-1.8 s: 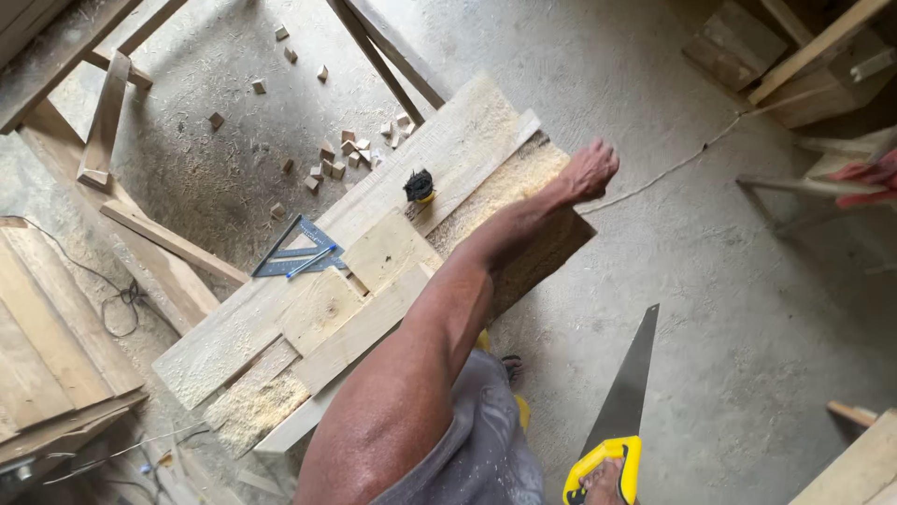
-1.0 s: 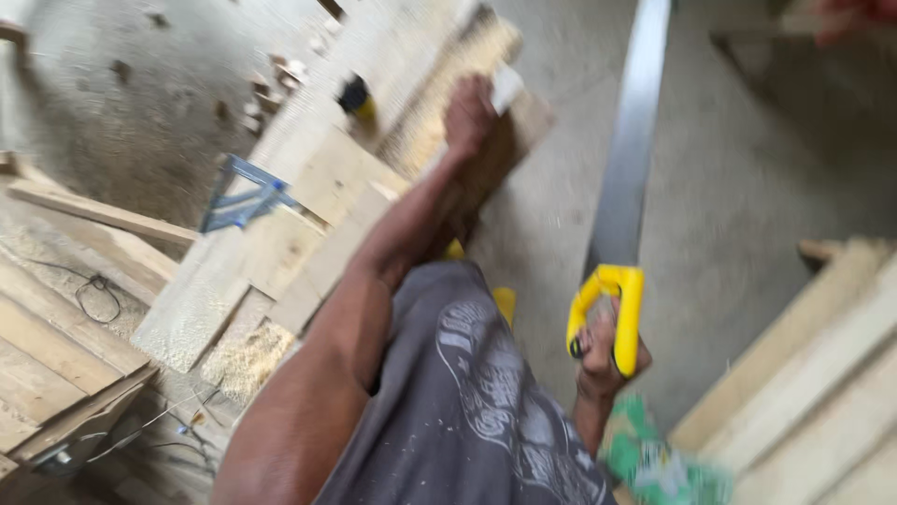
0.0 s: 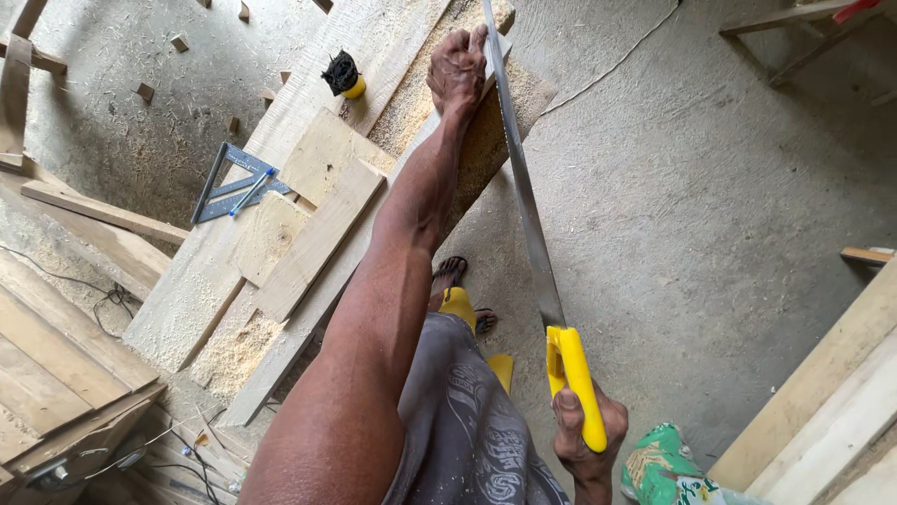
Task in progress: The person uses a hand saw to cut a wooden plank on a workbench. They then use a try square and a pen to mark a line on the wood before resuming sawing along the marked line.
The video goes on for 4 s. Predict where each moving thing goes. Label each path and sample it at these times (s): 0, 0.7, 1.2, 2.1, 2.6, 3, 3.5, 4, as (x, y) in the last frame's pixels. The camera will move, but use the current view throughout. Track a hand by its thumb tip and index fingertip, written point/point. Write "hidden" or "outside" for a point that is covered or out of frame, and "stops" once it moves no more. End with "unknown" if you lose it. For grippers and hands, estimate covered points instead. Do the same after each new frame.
hand saw with yellow handle: (541, 267) (523, 197) (513, 151) (508, 141) (521, 202) (507, 124) (509, 161) (515, 239)
long narrow wooden plank: (350, 255) (342, 263) (340, 254) (431, 131) (362, 212) (359, 216) (363, 217) (369, 207)
left hand: (473, 29)/(471, 54) (471, 40)/(473, 55) (469, 39)/(471, 54) (476, 33)/(475, 56) (441, 156)/(407, 123) (437, 167)/(405, 129) (435, 161)/(404, 127) (419, 164)/(414, 144)
right hand: (565, 382)/(561, 389) (554, 310)/(551, 335) (539, 266)/(537, 289) (522, 246)/(520, 269) (532, 302)/(531, 311) (525, 211)/(521, 233) (521, 255)/(516, 268) (525, 342)/(523, 348)

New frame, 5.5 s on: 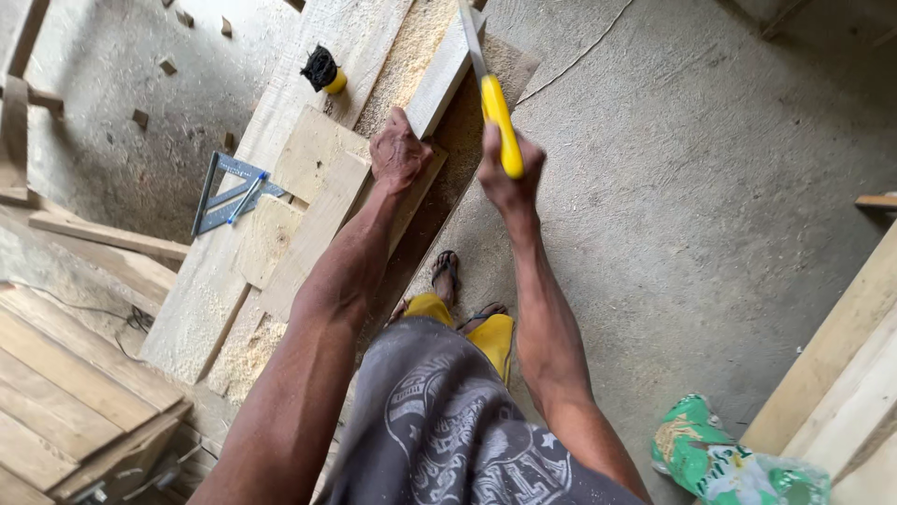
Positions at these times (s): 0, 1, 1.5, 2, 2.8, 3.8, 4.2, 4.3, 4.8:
hand saw with yellow handle: (485, 77) (516, 232) (500, 145) (478, 72) (500, 132) (498, 150) (510, 192) (517, 239) (504, 171)
right hand: (490, 148)/(491, 148) (536, 336)/(535, 350) (506, 216)/(502, 235) (489, 146)/(486, 168) (505, 196)/(498, 200) (508, 249)/(510, 258) (523, 307)/(525, 323) (537, 356)/(538, 368) (509, 245)/(507, 258)

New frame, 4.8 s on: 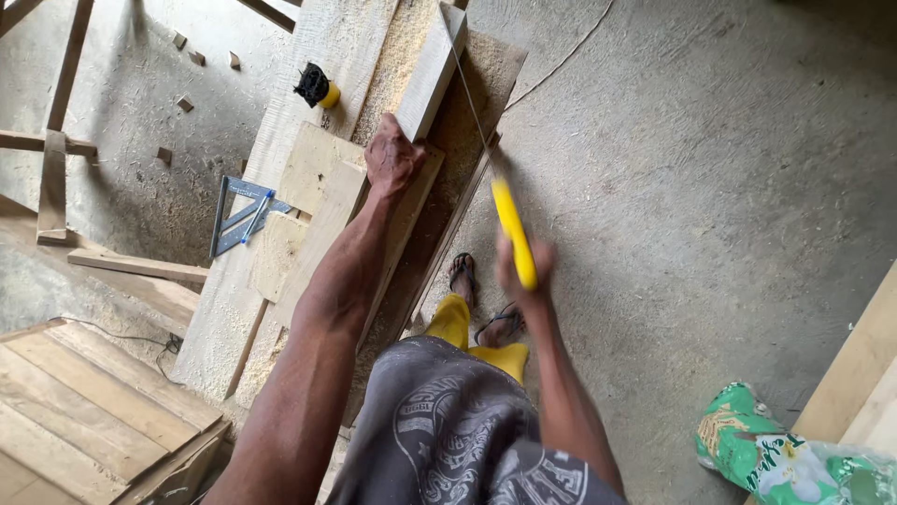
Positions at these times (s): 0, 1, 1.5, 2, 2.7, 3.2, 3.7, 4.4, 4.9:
hand saw with yellow handle: (491, 157) (478, 134) (509, 212) (498, 217) (508, 208) (476, 103) (464, 49) (451, 61) (479, 138)
long narrow wooden plank: (363, 201) (364, 206) (362, 200) (362, 219) (364, 203) (362, 203) (363, 189) (357, 207) (365, 209)
right hand: (503, 231)/(504, 245) (503, 213)/(499, 207) (532, 324)/(531, 320) (523, 286)/(522, 292) (533, 320)/(533, 324) (480, 156)/(478, 172) (483, 132)/(484, 137) (467, 108)/(470, 108) (505, 228)/(507, 238)

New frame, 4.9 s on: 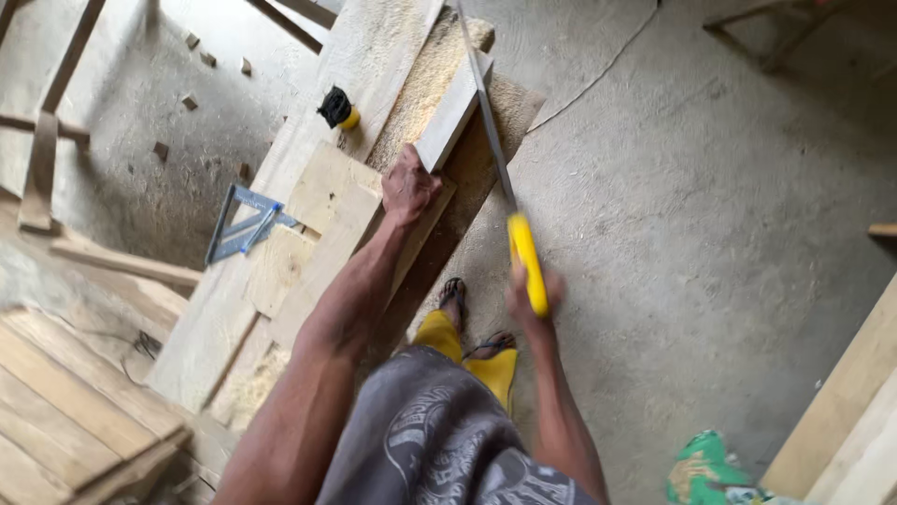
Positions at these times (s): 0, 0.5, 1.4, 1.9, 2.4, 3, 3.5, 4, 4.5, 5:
hand saw with yellow handle: (505, 175) (521, 238) (503, 140) (518, 235) (521, 234) (516, 199) (486, 86) (496, 121) (519, 241) (518, 243)
right hand: (519, 266)/(519, 274) (531, 366)/(534, 369) (512, 197)/(510, 201) (533, 329)/(531, 331) (534, 336)/(532, 335) (523, 279)/(521, 281) (493, 144)/(488, 166) (496, 207)/(497, 221) (530, 354)/(533, 358) (535, 336)/(536, 337)

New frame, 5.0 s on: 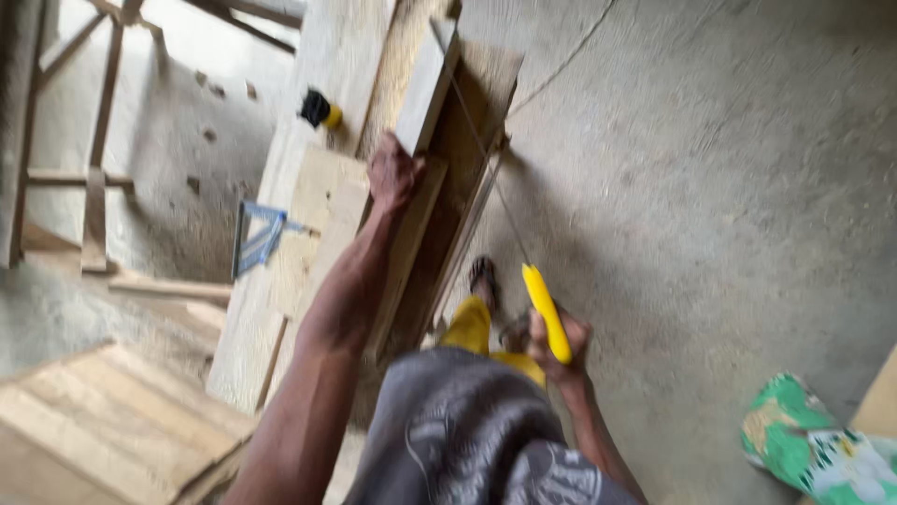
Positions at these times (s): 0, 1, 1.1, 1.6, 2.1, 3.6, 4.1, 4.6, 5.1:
hand saw with yellow handle: (505, 208) (459, 69) (448, 59) (472, 135) (507, 195) (469, 96) (500, 202) (503, 200) (479, 134)
left hand: (422, 150)/(387, 122) (424, 152)/(397, 135) (425, 152)/(398, 132) (424, 161)/(397, 147) (421, 144)/(394, 131) (420, 157)/(396, 140) (422, 165)/(397, 152) (425, 151)/(397, 132) (426, 151)/(398, 136)
right hand: (537, 300)/(540, 300) (466, 127)/(466, 150) (458, 102)/(457, 131) (492, 218)/(495, 209) (538, 320)/(541, 323) (478, 163)/(486, 181) (531, 316)/(531, 307) (542, 315)/(543, 319) (497, 210)/(502, 216)

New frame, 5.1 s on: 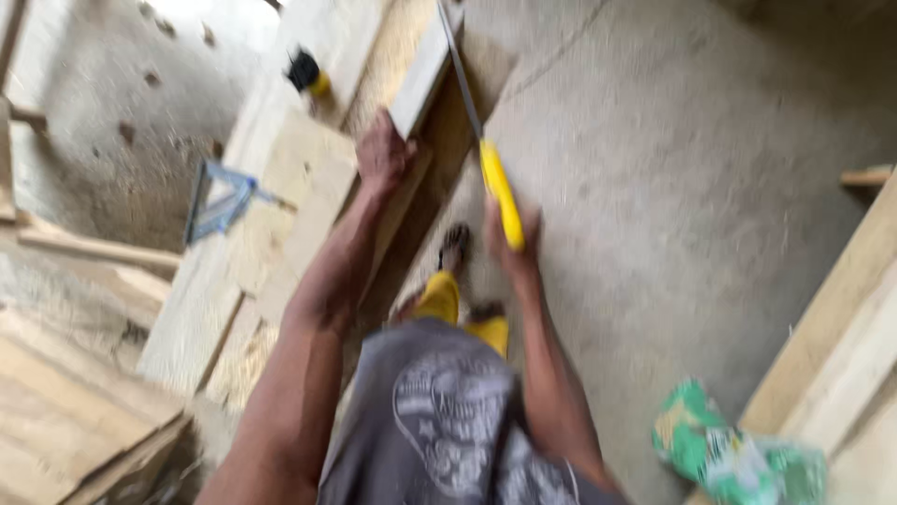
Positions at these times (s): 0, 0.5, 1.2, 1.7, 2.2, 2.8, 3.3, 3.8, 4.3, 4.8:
hand saw with yellow handle: (478, 129) (482, 130) (479, 162) (481, 118) (498, 116) (507, 24) outside outside outside outside
long narrow wooden plank: (350, 199) (376, 188) (377, 197) (380, 176) (311, 256) (325, 277) (325, 277) (322, 238) (355, 189) (355, 189)
left hand: (412, 136)/(387, 116) (469, 4)/(466, 19) (467, 34)/(465, 32) (466, 18)/(463, 13) (467, 32)/(463, 24) outside outside (330, 160)/(327, 150) (496, 133)/(485, 125) (550, 166)/(544, 161)
right hand: (486, 204)/(488, 210) (494, 199)/(501, 217) (501, 228)/(503, 248) (499, 186)/(505, 202) (538, 207)/(542, 214) (581, 111)/(583, 90) outside outside outside outside

